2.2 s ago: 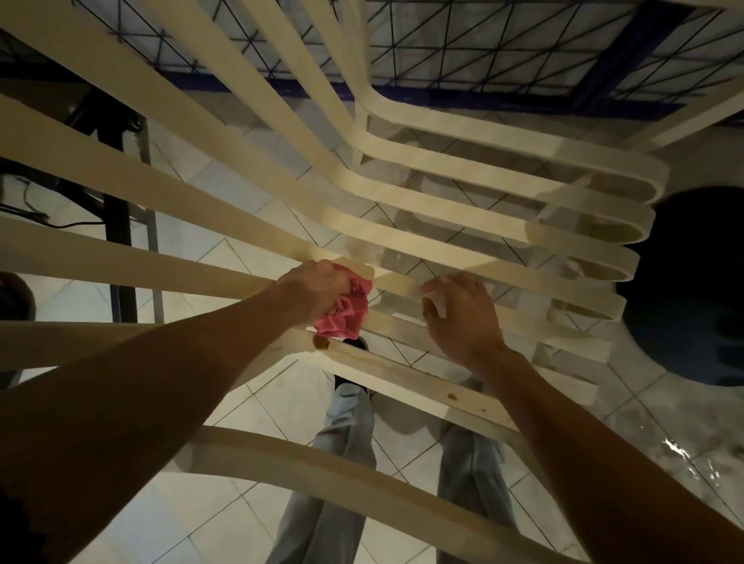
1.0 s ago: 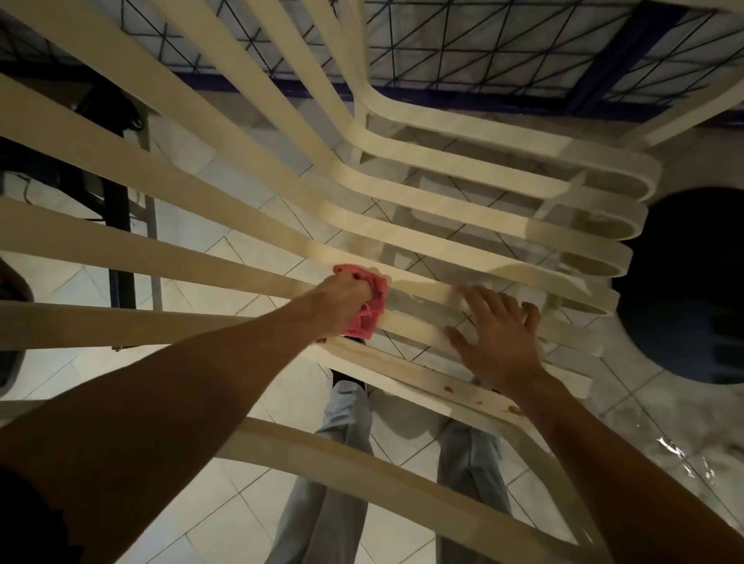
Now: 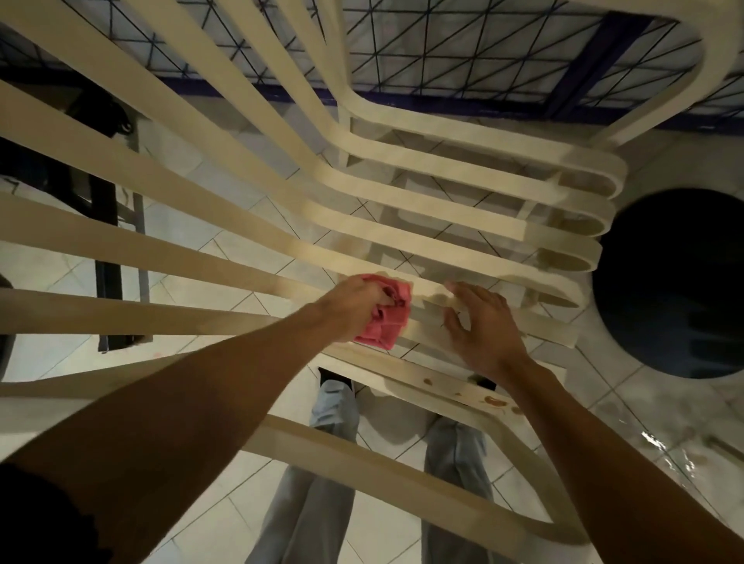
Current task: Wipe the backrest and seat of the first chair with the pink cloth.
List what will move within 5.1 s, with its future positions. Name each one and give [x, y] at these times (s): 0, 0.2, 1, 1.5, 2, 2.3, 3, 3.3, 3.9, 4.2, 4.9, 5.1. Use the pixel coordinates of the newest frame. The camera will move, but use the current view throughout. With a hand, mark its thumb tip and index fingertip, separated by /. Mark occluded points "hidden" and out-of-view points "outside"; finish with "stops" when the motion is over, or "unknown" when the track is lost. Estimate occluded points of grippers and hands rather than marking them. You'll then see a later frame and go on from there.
pink cloth: [387, 312] [421, 323] [452, 323] [518, 270] [405, 321] [299, 307] hidden [669, 509] [551, 412] [545, 417] [522, 413] [484, 395]
left hand: [390, 305]/[406, 302] [417, 314]/[430, 314] [428, 363]/[431, 337] [454, 336]/[432, 213] [376, 511]/[404, 193] unknown
right hand: [445, 310]/[445, 287] [473, 313]/[463, 294] [459, 319]/[452, 319] [584, 267]/[540, 270] [395, 429]/[456, 172] [339, 345]/[402, 255] unknown

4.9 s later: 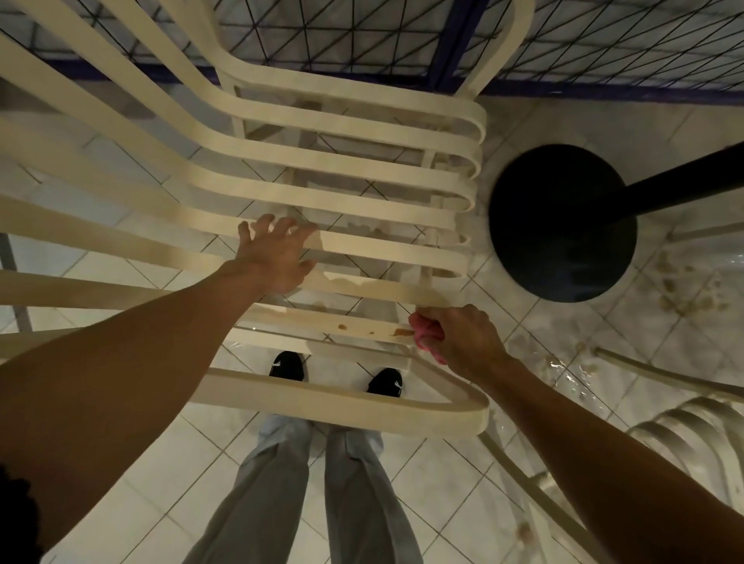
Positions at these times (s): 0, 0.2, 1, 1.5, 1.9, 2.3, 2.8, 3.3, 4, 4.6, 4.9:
pink cloth: [427, 334] [393, 326] [378, 326] [421, 332] [338, 321] [396, 327] [392, 329] [330, 319] [306, 315] [276, 310] [307, 316]
left hand: [312, 258]/[314, 222] [307, 257]/[316, 217] [323, 272]/[321, 219] [320, 273]/[318, 220] [321, 274]/[320, 220] [320, 274]/[320, 218] [320, 270]/[322, 219] [253, 247]/[261, 197] [265, 260]/[253, 188] stops
right hand: [416, 336]/[413, 331] [388, 324]/[384, 309] [373, 325]/[369, 314] [419, 344]/[414, 306] [334, 321]/[328, 299] [390, 340]/[389, 304] [387, 334]/[378, 309] [325, 318]/[316, 299] [300, 322]/[299, 299] [267, 311]/[275, 289] [304, 311]/[317, 300]

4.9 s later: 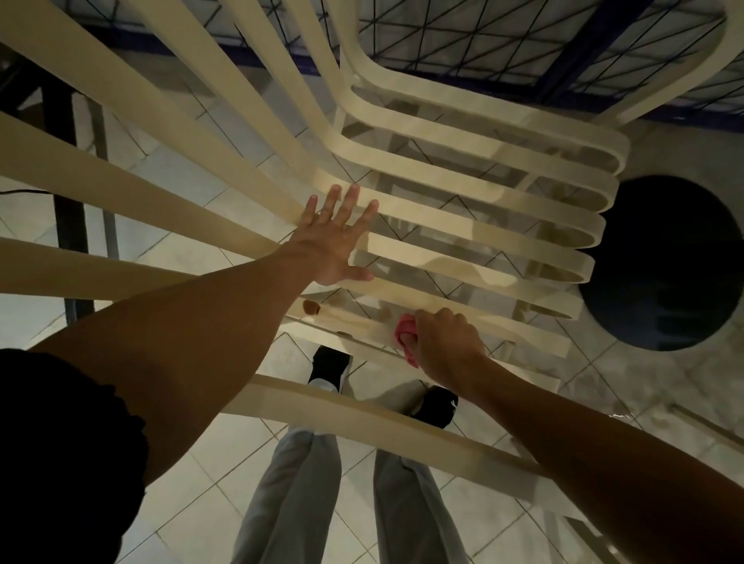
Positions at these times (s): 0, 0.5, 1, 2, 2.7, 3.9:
pink cloth: [407, 337] [363, 323] [376, 330] [351, 269] [309, 336] [308, 320]
left hand: [372, 274]/[373, 198] [372, 274]/[372, 198] [374, 274]/[373, 198] [375, 263]/[370, 250] [321, 300]/[314, 280] [315, 284]/[309, 269]
right hand: [406, 333]/[417, 322] [357, 321]/[367, 304] [375, 336]/[367, 300] [360, 276]/[361, 271] [412, 330]/[426, 255] [413, 330]/[428, 257]

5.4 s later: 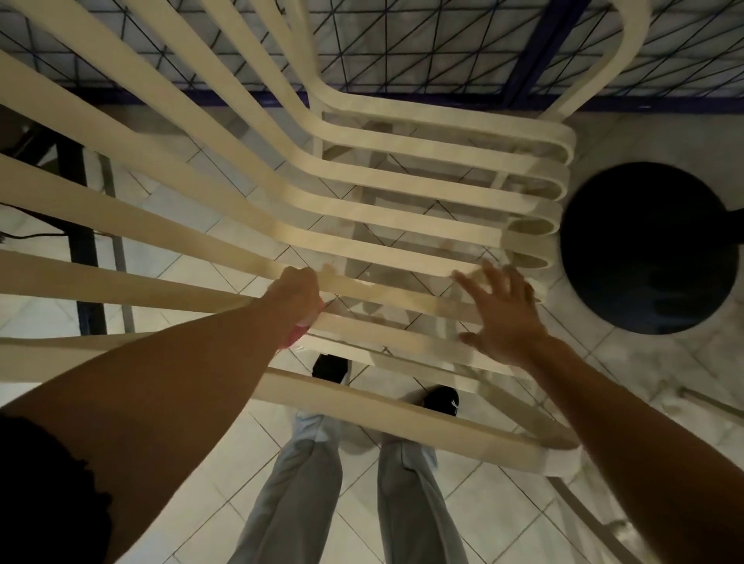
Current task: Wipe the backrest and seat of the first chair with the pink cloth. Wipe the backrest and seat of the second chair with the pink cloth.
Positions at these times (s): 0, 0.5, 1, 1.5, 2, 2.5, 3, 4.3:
pink cloth: [296, 334] [408, 360] [459, 334] [600, 539] hidden hidden hidden outside
left hand: [302, 315]/[304, 308] [422, 342]/[418, 332] [466, 321]/[462, 317] [519, 333]/[586, 400] unknown
right hand: [456, 331]/[457, 263] [483, 352]/[488, 271] [473, 325]/[470, 290] outside/[588, 448] unknown

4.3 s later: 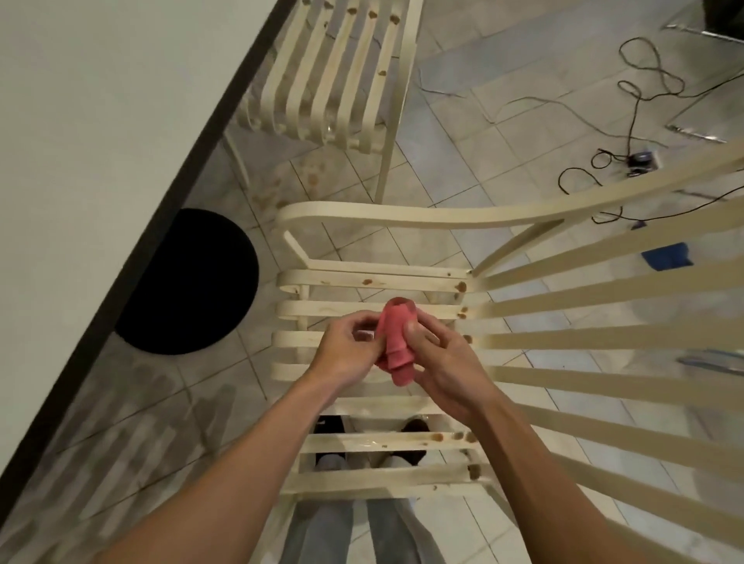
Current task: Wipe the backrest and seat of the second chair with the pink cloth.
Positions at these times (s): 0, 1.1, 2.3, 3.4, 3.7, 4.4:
pink cloth: [398, 340] [463, 275] [446, 281] [453, 281] [442, 281] [418, 277]
left hand: [397, 330]/[399, 321] [415, 191]/[380, 215] stops
right hand: [404, 325]/[396, 307] [463, 283]/[461, 265] [452, 283]/[440, 272] [454, 280]/[450, 274] [446, 282]/[436, 275] [417, 282]/[410, 267]

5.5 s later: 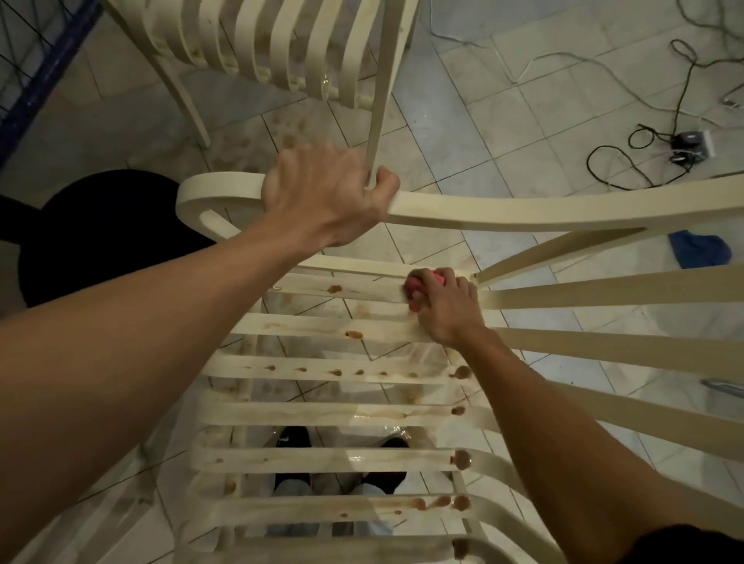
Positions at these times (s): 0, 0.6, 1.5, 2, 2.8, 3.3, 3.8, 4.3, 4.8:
pink cloth: [421, 287] [440, 289] [330, 275] [431, 283] [313, 282] [428, 285] [347, 280] [298, 274] [239, 268]
left hand: [386, 165]/[342, 203] [298, 149]/[280, 191] [291, 147]/[279, 184] [291, 150]/[275, 185] [289, 151]/[272, 189] [291, 151]/[274, 187] [287, 150]/[267, 198] [249, 161]/[233, 204] [237, 156]/[232, 206]
right hand: [418, 292]/[413, 277] [438, 287]/[436, 279] [329, 288]/[330, 270] [428, 282]/[430, 281] [306, 292]/[312, 269] [412, 292]/[417, 280] [333, 284]/[341, 271] [287, 274]/[291, 260] [225, 278]/[233, 260]

